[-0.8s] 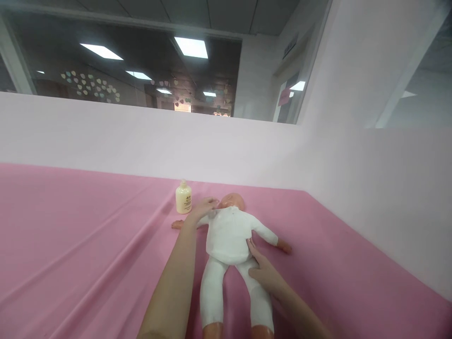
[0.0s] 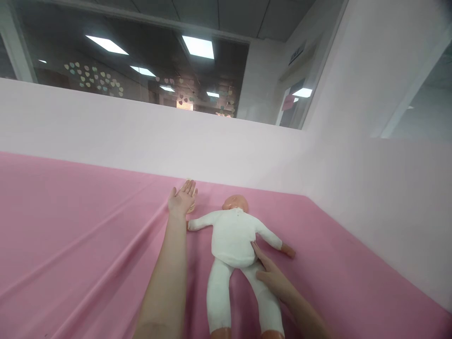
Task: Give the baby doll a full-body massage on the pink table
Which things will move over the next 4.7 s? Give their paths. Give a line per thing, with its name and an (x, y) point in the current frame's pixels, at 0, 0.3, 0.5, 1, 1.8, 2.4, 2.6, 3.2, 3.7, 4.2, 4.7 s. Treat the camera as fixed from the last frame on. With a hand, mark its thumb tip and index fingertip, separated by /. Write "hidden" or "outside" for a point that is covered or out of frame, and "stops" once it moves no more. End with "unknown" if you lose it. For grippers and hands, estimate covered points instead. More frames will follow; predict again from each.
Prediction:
left hand: (177, 186)/(187, 179) (175, 186)/(185, 180) (176, 186)/(183, 180) (174, 186)/(181, 181) (175, 184)/(181, 180) (178, 184)/(184, 179) (182, 184)/(188, 182) (231, 197)/(230, 191) (247, 239)/(247, 227) (244, 249)/(248, 239) (230, 231)/(235, 236)
right hand: (258, 276)/(253, 242) (257, 272)/(253, 243) (253, 269)/(254, 242) (254, 272)/(255, 243) (256, 275)/(254, 243) (256, 275)/(254, 243) (256, 274)/(254, 243) (257, 275)/(253, 243) (253, 263)/(252, 236) (222, 236)/(215, 229) (235, 229)/(238, 217)

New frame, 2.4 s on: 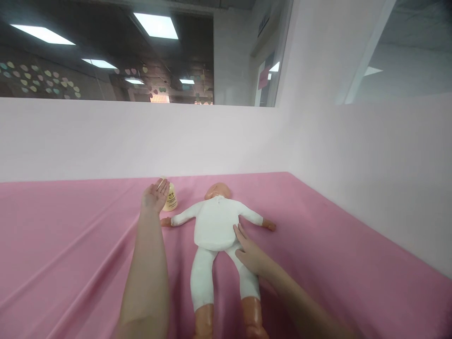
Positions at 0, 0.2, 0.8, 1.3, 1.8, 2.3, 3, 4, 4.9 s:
left hand: (154, 184)/(160, 178) (159, 183)/(165, 180) (210, 187)/(210, 181) (231, 223)/(231, 212) (230, 232)/(233, 222) (214, 219)/(219, 222) (219, 214)/(217, 203) (220, 219)/(214, 206) (214, 211)/(207, 204)
right hand: (239, 253)/(237, 225) (240, 252)/(237, 225) (240, 253)/(236, 225) (238, 242)/(236, 219) (207, 225)/(200, 220) (219, 216)/(222, 204) (219, 238)/(210, 235) (214, 214)/(214, 202) (219, 237)/(215, 220)

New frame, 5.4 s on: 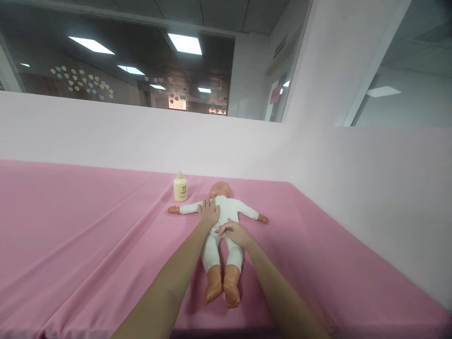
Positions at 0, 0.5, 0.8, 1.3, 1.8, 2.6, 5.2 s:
left hand: (217, 206)/(213, 197) (224, 214)/(226, 202) (220, 211)/(221, 202) (218, 207)/(217, 199) (217, 208)/(216, 199) (215, 211)/(207, 204) unknown
right hand: (225, 230)/(215, 232) (218, 207)/(217, 199) (223, 207)/(230, 199) (218, 223)/(222, 211) (217, 229)/(209, 231) (214, 208)/(217, 198) (220, 215)/(219, 213)

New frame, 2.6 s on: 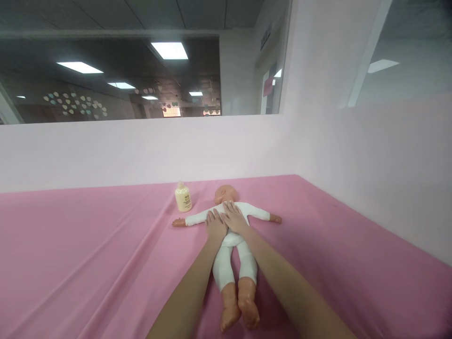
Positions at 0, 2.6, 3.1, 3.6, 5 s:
right hand: (222, 214)/(223, 203) (228, 221)/(227, 219) unknown

